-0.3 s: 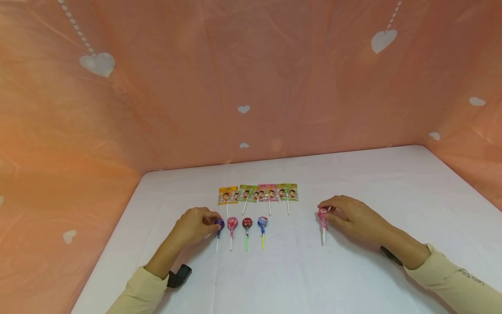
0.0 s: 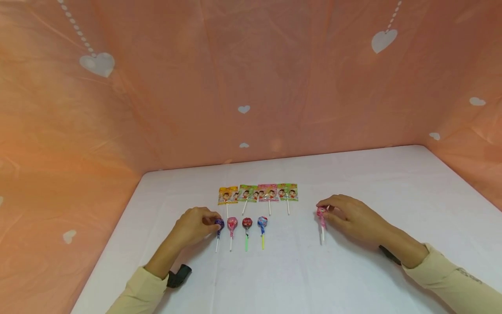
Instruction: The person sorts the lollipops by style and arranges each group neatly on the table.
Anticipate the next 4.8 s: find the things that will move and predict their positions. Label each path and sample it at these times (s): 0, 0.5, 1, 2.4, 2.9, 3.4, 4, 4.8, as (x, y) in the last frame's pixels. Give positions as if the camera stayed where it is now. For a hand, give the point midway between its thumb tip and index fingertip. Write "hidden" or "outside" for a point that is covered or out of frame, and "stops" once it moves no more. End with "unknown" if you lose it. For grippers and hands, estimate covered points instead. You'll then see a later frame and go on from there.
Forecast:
pink round lollipop with white stick: (322, 219) (316, 219) (307, 218) (290, 221) (281, 222) (276, 225) stops
right hand: (318, 212) (313, 211) (304, 211) (286, 213) (277, 217) (270, 220) (274, 218) (317, 210)

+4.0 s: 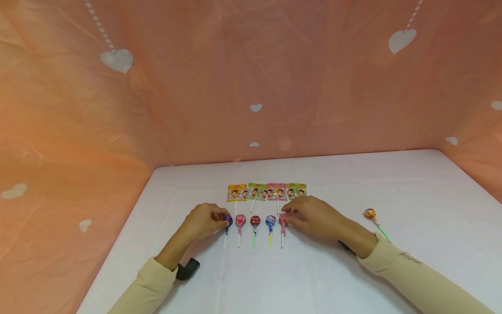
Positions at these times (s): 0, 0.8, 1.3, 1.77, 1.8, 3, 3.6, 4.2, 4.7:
orange round lollipop with green stick: (373, 217) (373, 217) (373, 217) (373, 217) (373, 217) (374, 219) (373, 219) (369, 218) (353, 214)
right hand: (282, 217) (326, 212) (371, 204) (372, 208) (371, 208) (368, 216) (368, 216) (364, 215) (349, 212)

